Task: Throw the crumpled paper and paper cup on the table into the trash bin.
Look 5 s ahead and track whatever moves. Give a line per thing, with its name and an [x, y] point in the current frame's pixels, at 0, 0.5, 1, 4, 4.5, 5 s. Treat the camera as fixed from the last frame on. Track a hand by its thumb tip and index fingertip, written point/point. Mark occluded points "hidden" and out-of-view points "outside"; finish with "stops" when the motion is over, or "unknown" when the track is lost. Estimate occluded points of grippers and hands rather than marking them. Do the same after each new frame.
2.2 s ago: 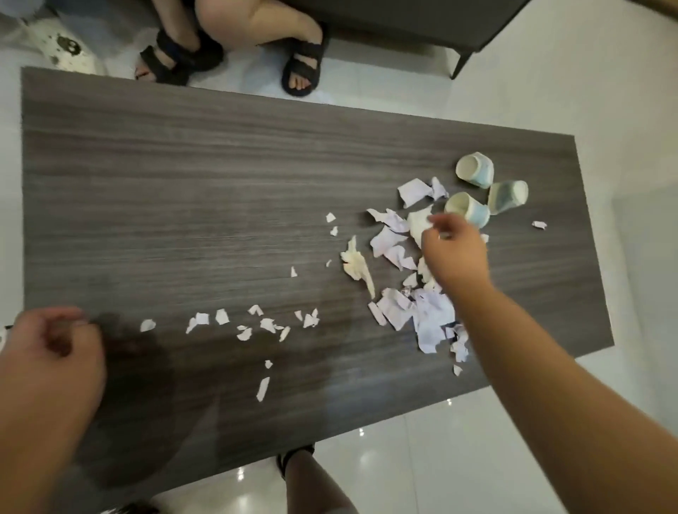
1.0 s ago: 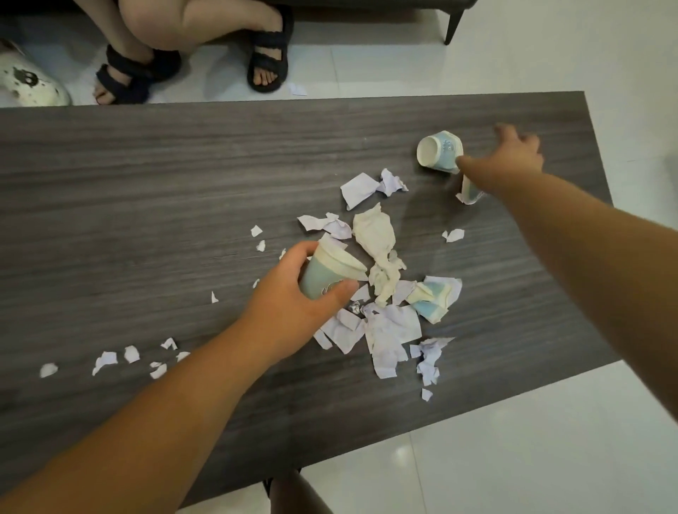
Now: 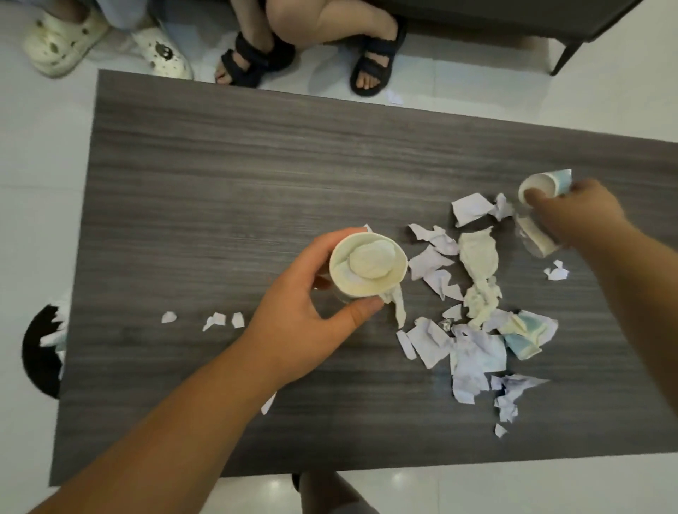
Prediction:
blue and white paper cup: [368, 265] outside [33, 369] hidden hidden hidden
pinched blue and white paper cup: [545, 188] [170, 316] [6, 358] outside hidden hidden
crushed paper cup: [536, 234] [85, 420] outside hidden hidden hidden
left hand: [378, 296]/[363, 231] outside [54, 373]/[46, 367] [39, 335]/[42, 336] [47, 313]/[44, 310] [181, 368]/[186, 368]
right hand: [528, 190]/[551, 197] [134, 332]/[172, 304] outside/[17, 330] outside outside [338, 313]/[334, 297]

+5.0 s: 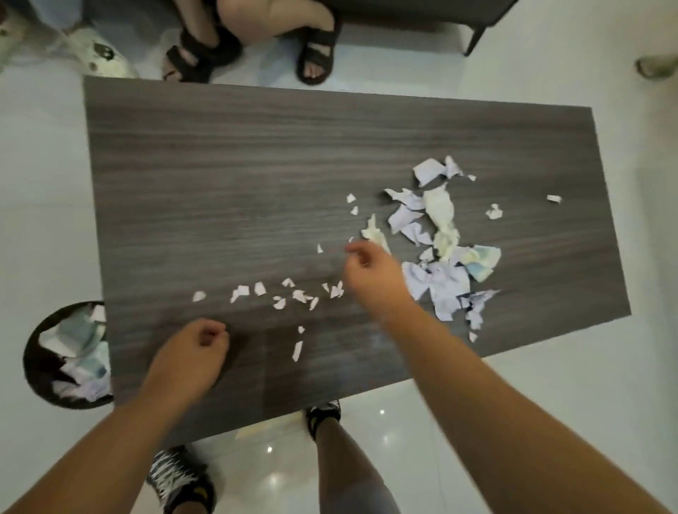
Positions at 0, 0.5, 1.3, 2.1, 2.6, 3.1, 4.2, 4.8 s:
flattened blue and white paper cup: [480, 261] [482, 254] [450, 255] [361, 278] [295, 294] outside hidden hidden
crumpled cream and white paper: [440, 217] [440, 217] [440, 217] [406, 212] [362, 245] [343, 213] [4, 344] [68, 331]
left hand: [226, 333]/[229, 333] [347, 294]/[355, 292] [423, 266]/[420, 259] [342, 282]/[337, 281] [285, 299]/[282, 295] [4, 319]/[2, 324] [14, 379]/[52, 364] [57, 378]/[66, 368]
right hand: [353, 260]/[345, 251] [459, 261]/[487, 251] [428, 272]/[426, 286] [379, 225]/[408, 198] [355, 267]/[364, 237] [333, 229]/[343, 226] outside/[15, 369] [52, 345]/[81, 344]

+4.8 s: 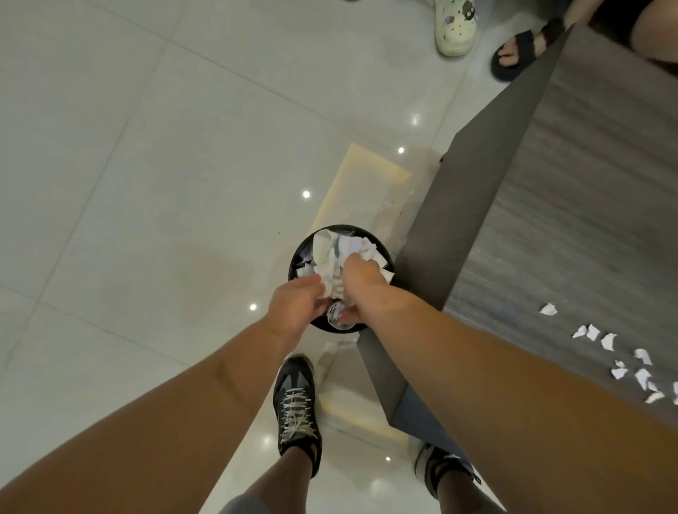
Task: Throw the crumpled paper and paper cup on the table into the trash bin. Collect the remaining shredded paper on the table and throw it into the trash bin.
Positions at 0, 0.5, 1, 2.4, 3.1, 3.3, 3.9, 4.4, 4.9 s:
crumpled cream and white paper: [355, 252] [361, 252] [368, 263] stops
crumpled white paper pieces: outside outside outside outside outside outside outside outside [630, 326]
right hand: [347, 259]/[349, 268] [347, 276]/[347, 282] [439, 301]/[416, 307] outside outside outside outside outside outside/[641, 307]

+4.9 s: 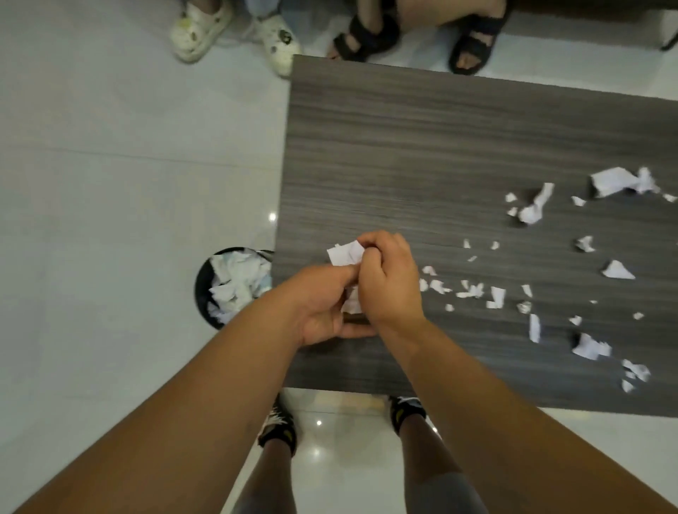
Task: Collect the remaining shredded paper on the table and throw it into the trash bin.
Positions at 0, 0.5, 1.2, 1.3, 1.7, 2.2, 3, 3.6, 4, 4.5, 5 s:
crumpled white paper pieces: [347, 261] [205, 293] [238, 296] [232, 296] [223, 298] stops
bunch of torn white paper scraps: [619, 181] [619, 181] [619, 181] [619, 181] [619, 181] [607, 180] [528, 217] stops
left hand: [371, 273]/[386, 271] [208, 298]/[193, 299] [234, 290]/[208, 274] [228, 290]/[204, 268] [312, 275]/[300, 257] [418, 278]/[414, 272] [528, 269]/[533, 277] [546, 263]/[551, 272] [522, 268]/[530, 276] [472, 284]/[481, 282] [407, 320]/[420, 319]
right hand: [374, 250]/[356, 245] [292, 242]/[283, 240] [308, 251]/[314, 248] [312, 252]/[315, 250] [431, 222]/[421, 221] [636, 162]/[638, 159] outside [643, 264]/[654, 234] [640, 215]/[665, 195] outside [635, 344]/[647, 331]

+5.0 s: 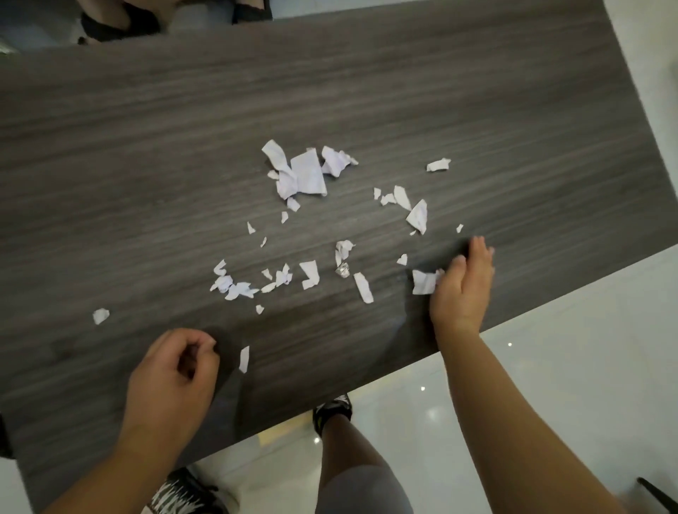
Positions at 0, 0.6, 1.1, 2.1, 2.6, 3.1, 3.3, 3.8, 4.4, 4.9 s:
bunch of torn white paper scraps: [305, 172] [305, 172] [305, 172] [305, 172] [286, 173] [288, 176] [288, 161] [105, 302] [3, 399] outside
left hand: [209, 350]/[216, 345] [225, 324]/[232, 318] [228, 321]/[234, 316] [214, 346]/[220, 346] [222, 342]/[230, 341] [194, 320]/[205, 319] [173, 323]/[181, 323] outside/[2, 362] outside outside
right hand: [462, 261]/[474, 241] [477, 164]/[476, 149] [363, 196]/[348, 179] [341, 277]/[361, 232] [254, 219]/[268, 134] [269, 174]/[289, 181] [273, 162]/[290, 182] [61, 315]/[95, 336] outside/[3, 415] outside

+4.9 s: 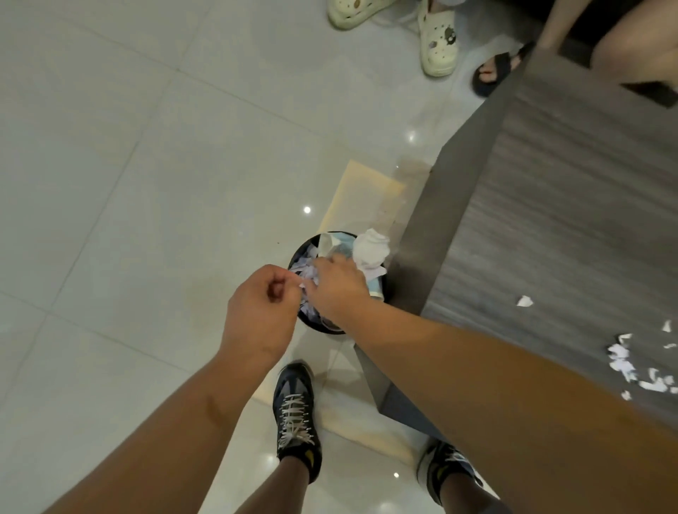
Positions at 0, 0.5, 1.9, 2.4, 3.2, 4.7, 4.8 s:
bunch of torn white paper scraps: [311, 276] [331, 293] stops
bunch of tiny white paper shreds: [636, 369] [636, 369] [636, 369] [632, 361] [637, 354] [629, 354] [637, 334]
left hand: [290, 282]/[299, 286] [478, 303]/[480, 295] [550, 376]/[577, 381] [554, 378]/[564, 377] [547, 375]/[558, 377] [552, 395]/[556, 385] [551, 395]/[555, 385]
right hand: [308, 274]/[316, 262] [590, 297]/[566, 279] outside [670, 355]/outside [646, 381]/[663, 337] [588, 344]/[639, 311] [608, 319]/[648, 288]

